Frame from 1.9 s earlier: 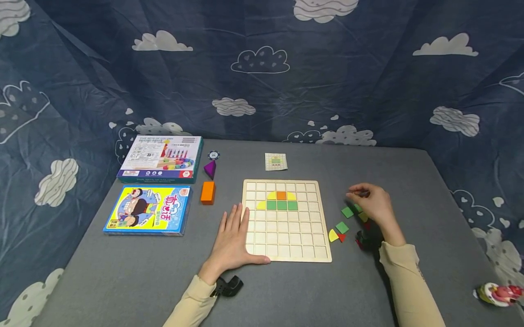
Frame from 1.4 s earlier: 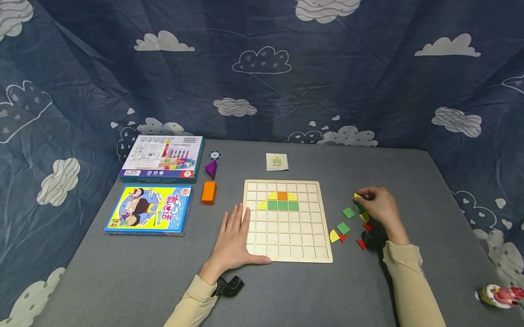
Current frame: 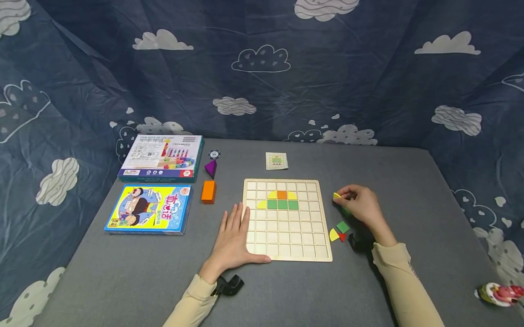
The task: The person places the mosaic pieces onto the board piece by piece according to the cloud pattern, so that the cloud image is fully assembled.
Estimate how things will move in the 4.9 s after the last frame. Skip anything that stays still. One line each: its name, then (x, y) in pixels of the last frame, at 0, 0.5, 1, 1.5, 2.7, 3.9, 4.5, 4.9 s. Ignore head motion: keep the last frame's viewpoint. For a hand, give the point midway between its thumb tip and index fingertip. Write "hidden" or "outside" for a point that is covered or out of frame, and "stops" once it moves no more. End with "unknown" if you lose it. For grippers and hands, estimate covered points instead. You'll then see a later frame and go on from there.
yellow quarter-circle tile: (337, 196) (308, 200) (303, 205) stops
right hand: (343, 197) (317, 199) (311, 202) (312, 204) (350, 211) (341, 232) stops

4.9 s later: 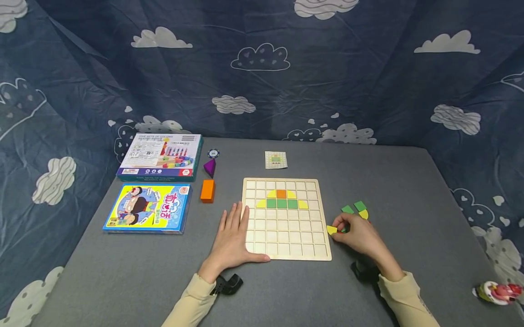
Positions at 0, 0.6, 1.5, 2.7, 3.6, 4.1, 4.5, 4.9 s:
yellow quarter-circle tile: (332, 230) (317, 219) (261, 212) stops
right hand: (340, 230) (324, 219) (271, 211) (271, 215) (336, 211) (351, 222) (350, 225) (346, 223)

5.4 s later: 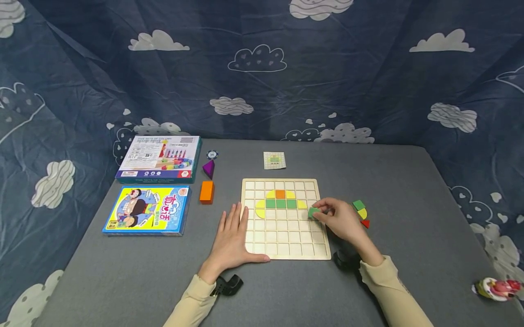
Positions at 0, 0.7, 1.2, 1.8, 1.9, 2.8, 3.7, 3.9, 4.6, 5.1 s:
green square tile: (314, 213) (272, 214) stops
green square tile: (346, 209) (346, 209) (346, 209) (346, 209) (346, 209) hidden (342, 209) (329, 207) (284, 212) (281, 213)
right hand: (320, 211) (281, 212) (279, 211) (282, 213) (284, 214) (351, 204) (345, 208) (333, 206) (293, 211) (289, 211)

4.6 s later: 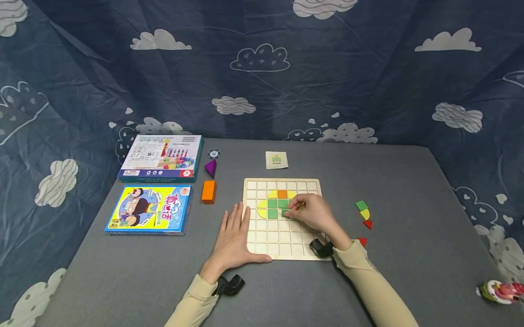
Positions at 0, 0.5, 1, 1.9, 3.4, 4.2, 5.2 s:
green square tile: (361, 205) (361, 205) (361, 205) hidden (357, 203) (302, 212) (293, 214)
right hand: (295, 212) (291, 211) (292, 210) (335, 203) (364, 203) (312, 211) (302, 211)

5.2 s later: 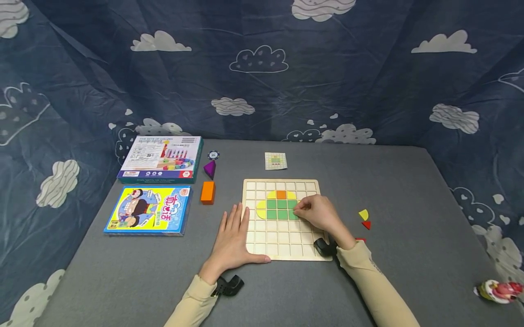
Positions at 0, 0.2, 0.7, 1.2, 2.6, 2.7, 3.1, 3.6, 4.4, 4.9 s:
yellow quarter-circle tile: (363, 214) (363, 214) (363, 214) (363, 214) (347, 208) (340, 208) (312, 212) (303, 215) stops
right hand: (301, 212) (302, 212) (323, 208) (363, 205) (351, 209) (343, 208) (321, 207) (314, 211) (313, 212) (325, 209)

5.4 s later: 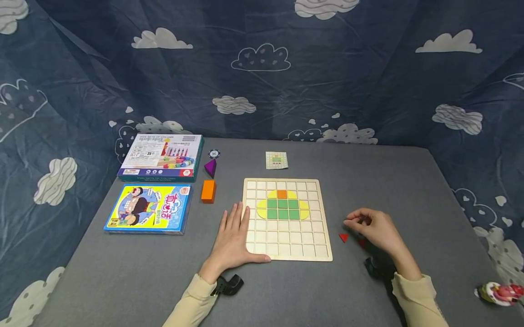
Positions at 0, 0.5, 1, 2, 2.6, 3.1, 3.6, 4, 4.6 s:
red triangle tile: (344, 237) (344, 237) (345, 236) (287, 225) (272, 226) stops
right hand: (351, 220) (349, 236) (350, 237) (295, 225) (280, 226) (280, 224) (290, 224) (335, 220) (366, 240)

